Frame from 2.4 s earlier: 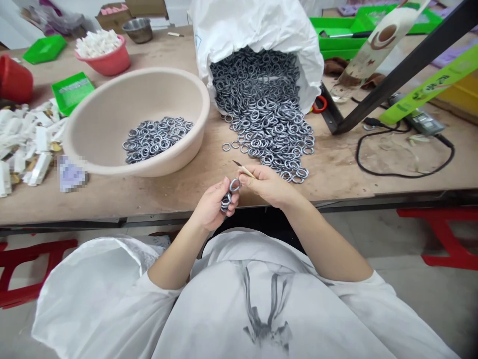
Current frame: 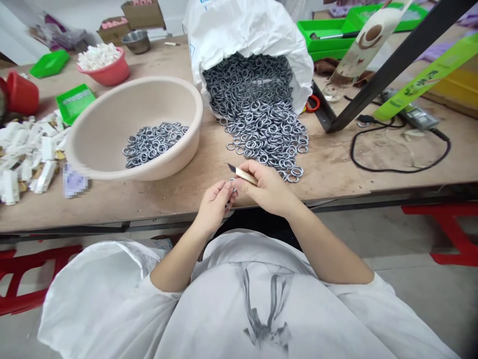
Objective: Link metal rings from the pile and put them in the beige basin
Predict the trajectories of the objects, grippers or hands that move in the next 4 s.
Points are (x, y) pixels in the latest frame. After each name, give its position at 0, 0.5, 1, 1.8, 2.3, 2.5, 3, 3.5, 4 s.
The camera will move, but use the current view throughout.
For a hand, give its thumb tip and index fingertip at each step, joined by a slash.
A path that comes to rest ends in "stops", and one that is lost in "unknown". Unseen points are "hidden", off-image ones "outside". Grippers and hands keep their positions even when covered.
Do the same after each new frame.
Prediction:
small trimming knife: (243, 174) (239, 192) (238, 154) (241, 184) (239, 193) (238, 195) (239, 151) (239, 168) (240, 188)
metal ring: (232, 184) (232, 186) (225, 192) hidden hidden hidden hidden hidden hidden
metal ring: (230, 147) (230, 147) (229, 158) (227, 183) (230, 189) (230, 191) (224, 194) hidden hidden
metal ring: hidden hidden hidden hidden hidden hidden hidden (226, 176) (227, 188)
left hand: (237, 183)/(235, 196) (237, 188)/(230, 198) (231, 190)/(230, 201) (231, 180)/(230, 188) (233, 186)/(231, 194) (232, 187)/(228, 196) (228, 190)/(233, 187) (225, 179)/(224, 185) (230, 186)/(232, 189)
right hand: (232, 182)/(237, 182) (233, 197)/(241, 202) (231, 161)/(236, 155) (229, 186)/(231, 184) (231, 197)/(243, 205) (229, 200)/(247, 209) (235, 157)/(240, 151) (227, 171)/(230, 178) (229, 198)/(226, 181)

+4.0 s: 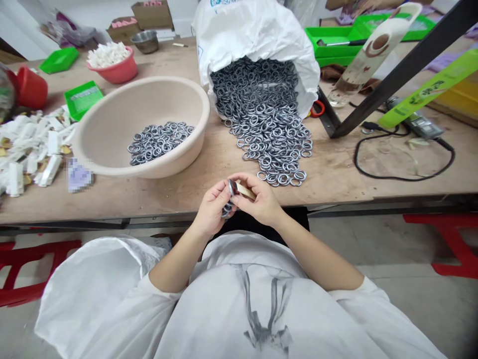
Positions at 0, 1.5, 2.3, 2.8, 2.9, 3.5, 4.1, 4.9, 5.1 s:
small trimming knife: (243, 189) hidden (304, 168) (270, 184) (266, 184) (269, 184) (257, 193) (270, 171) (260, 176)
bunch of metal rings: (227, 206) (144, 112) hidden hidden hidden hidden hidden hidden hidden
metal ring: hidden hidden (251, 163) (256, 183) (254, 183) (252, 189) (246, 188) (245, 193) (241, 191)
left hand: (234, 187)/(235, 190) (149, 120)/(152, 113) (254, 165)/(249, 169) (251, 182)/(252, 190) (249, 181)/(248, 191) (255, 177)/(252, 194) (249, 170)/(242, 196) (252, 181)/(242, 202) (246, 181)/(247, 186)
right hand: (232, 199)/(229, 182) (285, 159)/(287, 174) (288, 164)/(291, 172) (256, 185)/(252, 184) (251, 188)/(251, 179) (255, 186)/(254, 179) (249, 198)/(252, 200) (262, 172)/(266, 181) (258, 177)/(262, 177)

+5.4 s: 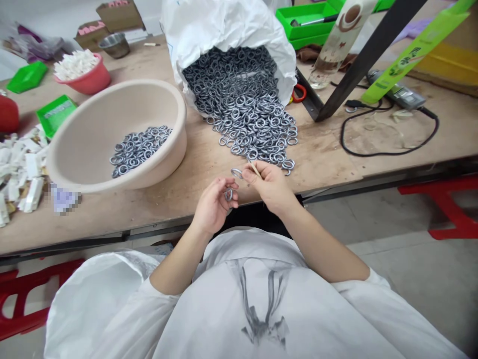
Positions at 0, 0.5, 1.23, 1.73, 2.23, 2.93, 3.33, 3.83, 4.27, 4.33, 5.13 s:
small trimming knife: (255, 170) (249, 186) (242, 186) (247, 150) (247, 172) (241, 187) (240, 190) (244, 174) (238, 166) (236, 165) (246, 180)
bunch of metal rings: hidden hidden hidden (221, 193) hidden hidden hidden (235, 201) (205, 198) (206, 198) (227, 205)
metal ring: (237, 173) (237, 187) (234, 197) hidden hidden hidden hidden hidden hidden hidden hidden
left hand: (229, 179)/(232, 183) (233, 186)/(234, 202) (235, 186)/(233, 206) (225, 179)/(230, 181) unknown
right hand: (238, 171)/(241, 179) (235, 196)/(232, 188) (240, 186)/(252, 198) (248, 152)/(251, 154) (231, 176)/(240, 182) (238, 190)/(246, 198) (236, 188)/(252, 199) (229, 178)/(235, 185) (237, 169)/(239, 164) (236, 167)/(239, 164) (230, 186)/(229, 188)

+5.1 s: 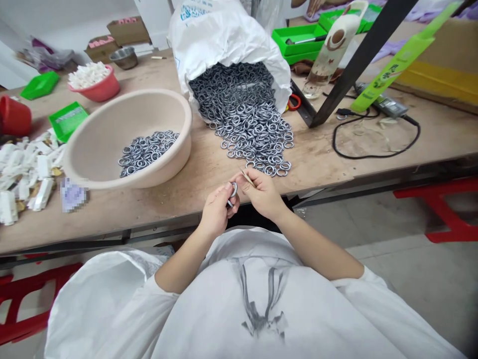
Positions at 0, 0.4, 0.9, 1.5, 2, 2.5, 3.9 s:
small trimming knife: (247, 177) (238, 194) (259, 164) (242, 167) (251, 166) (242, 183) (251, 168)
bunch of metal rings: (230, 200) (227, 200) (232, 207) (218, 198) (224, 200) (229, 206) (227, 199)
metal ring: hidden hidden hidden hidden (237, 177) (234, 187) hidden
left hand: (233, 182)/(232, 201) (230, 179)/(229, 199) (237, 186)/(231, 207) (220, 177)/(220, 189) (231, 181)/(230, 177) (237, 186)/(234, 200) (231, 178)/(235, 190)
right hand: (233, 182)/(232, 185) (231, 198)/(243, 203) (249, 168)/(254, 180) (243, 168)/(248, 165) (238, 167)/(239, 178) (229, 187)/(234, 187) (237, 168)/(242, 177)

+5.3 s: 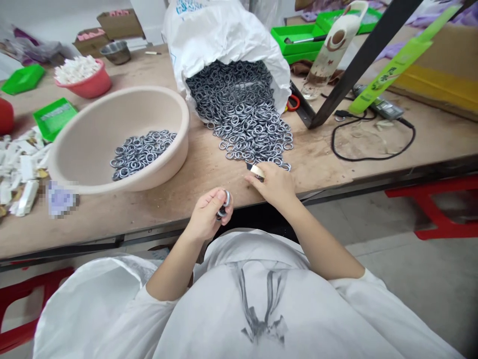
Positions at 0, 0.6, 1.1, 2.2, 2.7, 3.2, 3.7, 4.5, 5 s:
small trimming knife: (256, 171) (260, 167) (250, 187) (240, 198) (260, 171) (255, 177) (247, 189) (252, 185) (242, 197)
metal ring: hidden hidden (233, 188) (231, 192) (224, 193) hidden hidden hidden hidden
metal ring: hidden hidden hidden hidden hidden (240, 185) (232, 186) (236, 196) (233, 193)
left hand: (229, 193)/(229, 207) (226, 183)/(222, 187) (233, 182)/(236, 193) (231, 184)/(230, 200) (228, 187)/(227, 203) (233, 184)/(235, 192) (234, 182)/(233, 191) (238, 187)/(235, 202) (238, 191)/(234, 204)
right hand: (247, 174)/(253, 174) (256, 172)/(259, 169) (233, 195)/(239, 190) (230, 203)/(249, 209) (250, 173)/(256, 173) (244, 177)/(247, 188) (234, 190)/(237, 193) (239, 189)/(241, 191) (236, 196)/(254, 204)

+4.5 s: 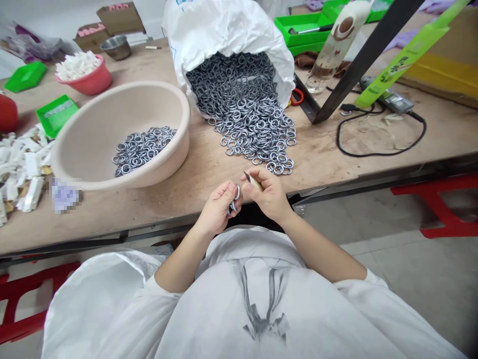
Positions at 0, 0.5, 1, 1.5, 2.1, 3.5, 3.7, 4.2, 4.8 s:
small trimming knife: (253, 182) (243, 193) hidden hidden (264, 176) (244, 192) (241, 188) (238, 163) (241, 185)
metal ring: hidden hidden hidden hidden (250, 181) (236, 185) (235, 182) (224, 188) hidden
right hand: (240, 186)/(242, 188) (237, 192)/(255, 201) (279, 154)/(279, 170) (288, 149)/(285, 164) (249, 179)/(251, 178) (237, 197)/(251, 204) (238, 185)/(249, 198) (238, 166)/(239, 169) (229, 189)/(229, 185)

